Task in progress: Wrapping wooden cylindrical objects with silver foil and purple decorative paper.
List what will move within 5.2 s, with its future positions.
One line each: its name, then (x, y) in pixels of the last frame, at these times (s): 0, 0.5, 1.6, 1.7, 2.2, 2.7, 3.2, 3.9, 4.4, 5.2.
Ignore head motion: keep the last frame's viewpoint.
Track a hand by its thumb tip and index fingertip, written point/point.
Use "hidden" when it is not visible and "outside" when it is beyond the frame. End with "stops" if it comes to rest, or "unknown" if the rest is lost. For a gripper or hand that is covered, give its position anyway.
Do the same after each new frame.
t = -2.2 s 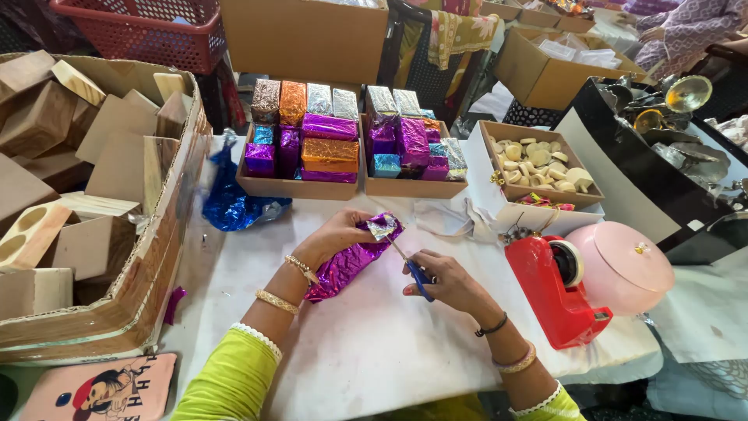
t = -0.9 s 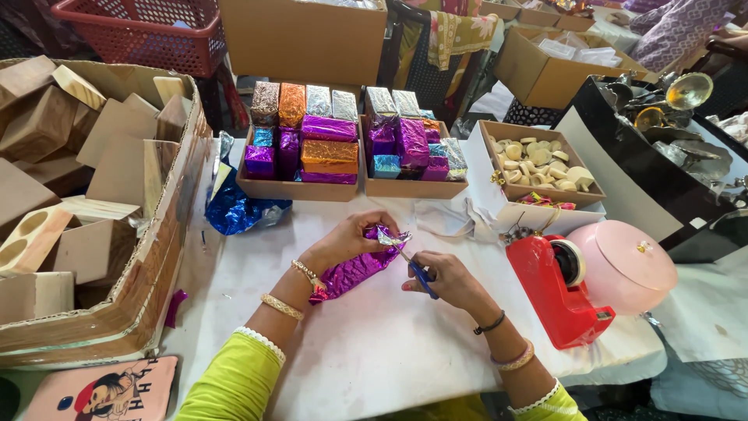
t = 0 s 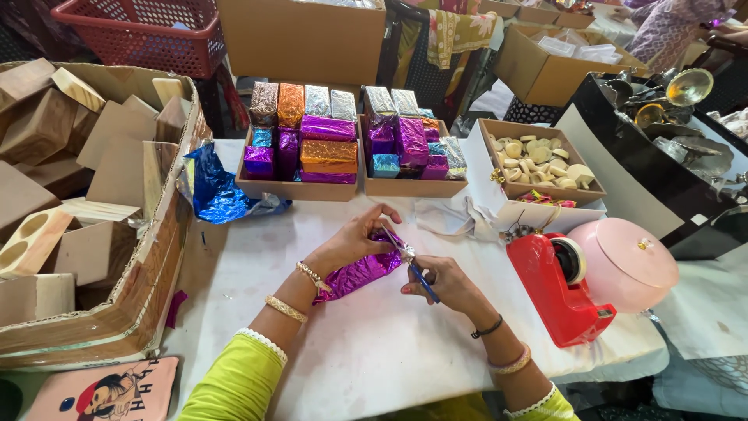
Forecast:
purple foil-wrapped block: (360, 269) (354, 270) (356, 273) (355, 272) (358, 264) (347, 264) stops
blue-handled scissors: (414, 269) (513, 306) (612, 339) stops
small purple foil scrap: hidden hidden hidden hidden (396, 222) (408, 196) (379, 226) (273, 306) hidden hidden
left hand: (395, 250)/(399, 223) (383, 245)/(388, 222) (385, 248)/(391, 228) (384, 247)/(390, 228) (384, 243)/(391, 221) (377, 228)/(371, 199) (392, 229)/(402, 207) (274, 311)/(270, 301) outside (82, 398)/(68, 387)
right hand: (403, 291)/(416, 285) (501, 320)/(522, 306) (614, 335)/(620, 327) (637, 331)/(643, 328) (410, 264)/(408, 227) (414, 202)/(417, 199) (389, 229)/(388, 217) (386, 219)/(381, 218) (404, 219)/(399, 219) (397, 221)/(391, 223)

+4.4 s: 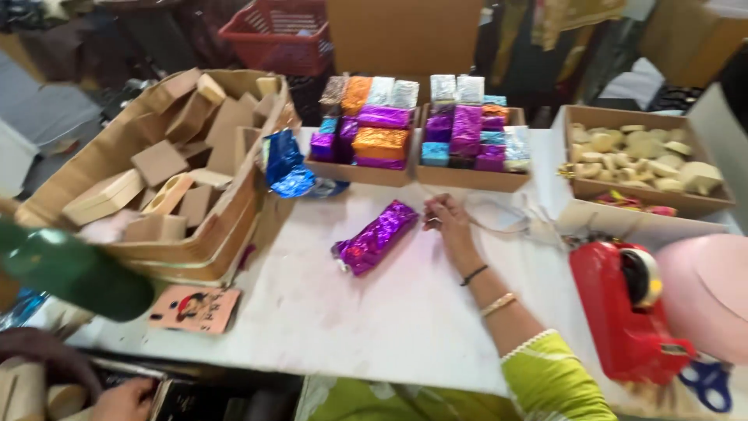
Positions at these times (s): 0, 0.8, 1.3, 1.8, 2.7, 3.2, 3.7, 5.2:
purple foil-wrapped block: (376, 237) (376, 237) (376, 237) (376, 237) (372, 239) (405, 210) (407, 219) (401, 220)
left hand: (148, 385)/(146, 370) (174, 302)/(169, 293) unknown
right hand: (435, 203)/(432, 203) (427, 205)/(421, 206) (429, 207)/(424, 207) (432, 208)/(426, 210) (396, 227)/(413, 202) (422, 204)/(441, 175) (420, 209)/(428, 188) (417, 203)/(423, 190)

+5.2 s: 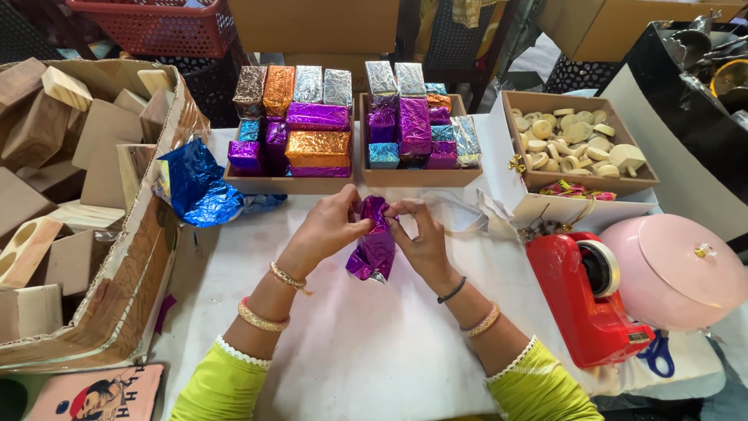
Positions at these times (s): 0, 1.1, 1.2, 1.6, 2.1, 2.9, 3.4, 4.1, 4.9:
left hand: (371, 220)/(355, 209) (371, 210)/(362, 188) (370, 218)/(358, 201) (367, 210)/(359, 208) (382, 223)/(383, 211) (386, 233)/(395, 220) (385, 226)/(383, 195) (383, 225)/(384, 211) (381, 224)/(381, 208)
right hand: (389, 220)/(397, 205) (393, 227)/(388, 208) (392, 226)/(388, 207) (394, 226)/(389, 206) (400, 219)/(400, 195) (405, 215)/(408, 196) (400, 220)/(403, 204) (398, 220)/(402, 203) (393, 223)/(393, 216)

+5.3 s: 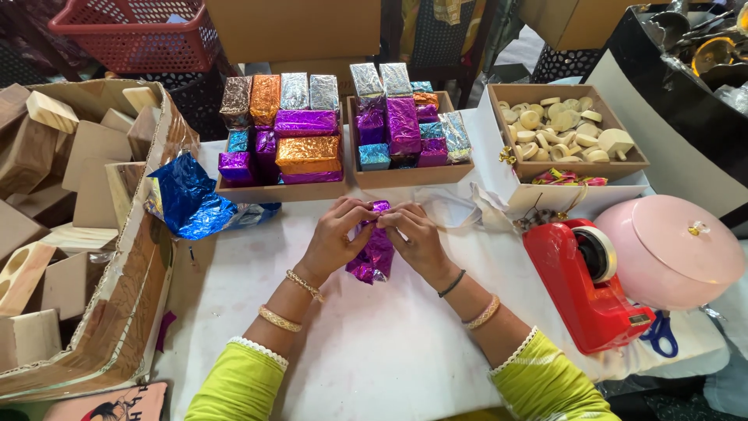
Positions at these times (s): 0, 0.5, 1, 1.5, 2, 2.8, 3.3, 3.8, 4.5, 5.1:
left hand: (372, 225)/(373, 215) (372, 224)/(371, 219) (378, 221)/(368, 216) (381, 220)/(367, 186) (381, 223)/(370, 190) (382, 224)/(370, 188) (383, 226)/(370, 195) (384, 227)/(369, 194) (376, 232)/(368, 197) (379, 230)/(375, 206)
right hand: (385, 227)/(382, 221) (384, 222)/(390, 208) (383, 224)/(388, 206) (387, 219)/(393, 197) (387, 219)/(381, 206) (394, 223)/(394, 202) (391, 225)/(399, 199) (392, 225)/(397, 202) (455, 266)/(467, 258) (697, 337)/(708, 331)

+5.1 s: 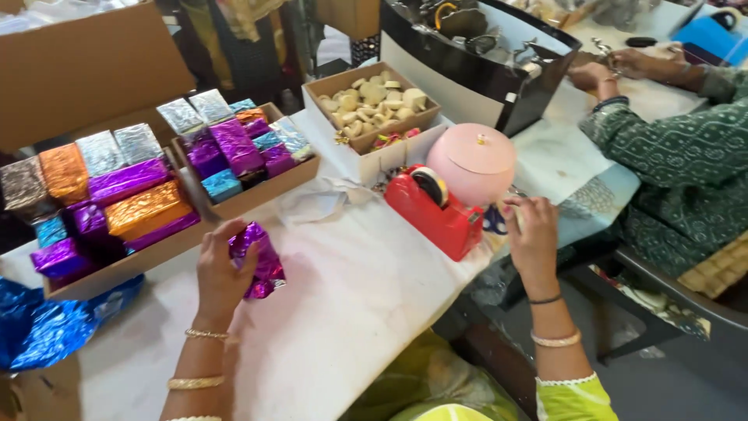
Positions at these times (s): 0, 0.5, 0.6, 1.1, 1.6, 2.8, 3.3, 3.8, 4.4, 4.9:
left hand: (256, 243)/(240, 223) (258, 243)/(243, 222) (258, 243)/(244, 223) (257, 243)/(243, 224) (258, 243)/(242, 222) (261, 242)/(245, 226) (260, 246)/(243, 223) (255, 244)/(239, 221) (256, 244)/(238, 219) (238, 229)/(219, 218)
right hand: (505, 208)/(510, 201) (472, 211)/(473, 209) (472, 214)/(473, 210) (477, 209)/(479, 207) (487, 222)/(492, 217) (266, 234)/(273, 231) (262, 234)/(269, 228) (258, 236)/(262, 225) (262, 241)/(248, 220) (261, 229)/(257, 204)

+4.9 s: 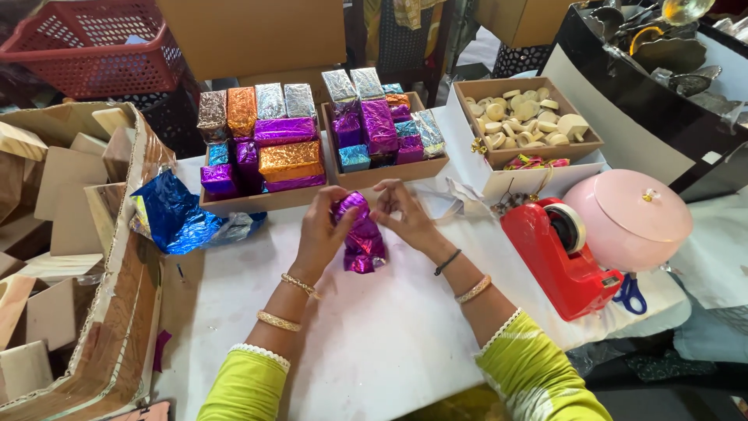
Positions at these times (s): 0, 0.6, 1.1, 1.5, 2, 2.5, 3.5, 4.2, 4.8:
purple foil-wrapped block: (360, 233) (367, 211) (353, 213) (362, 222) (364, 224) (370, 228) (365, 226) stops
left hand: (354, 208)/(342, 193) (344, 210)/(330, 185) (360, 223)/(349, 198) (366, 233)/(355, 198) (373, 237)/(359, 199) (379, 233)/(374, 210) (370, 217)/(368, 207) (363, 214)/(360, 206) (351, 203)/(337, 205)
right hand: (372, 215)/(376, 190) (374, 213)/(383, 184) (385, 223)/(378, 174) (375, 224)/(367, 200) (376, 223)/(374, 206) (371, 216)/(380, 205) (376, 208)/(384, 190) (370, 219)/(375, 201) (372, 224)/(364, 207)

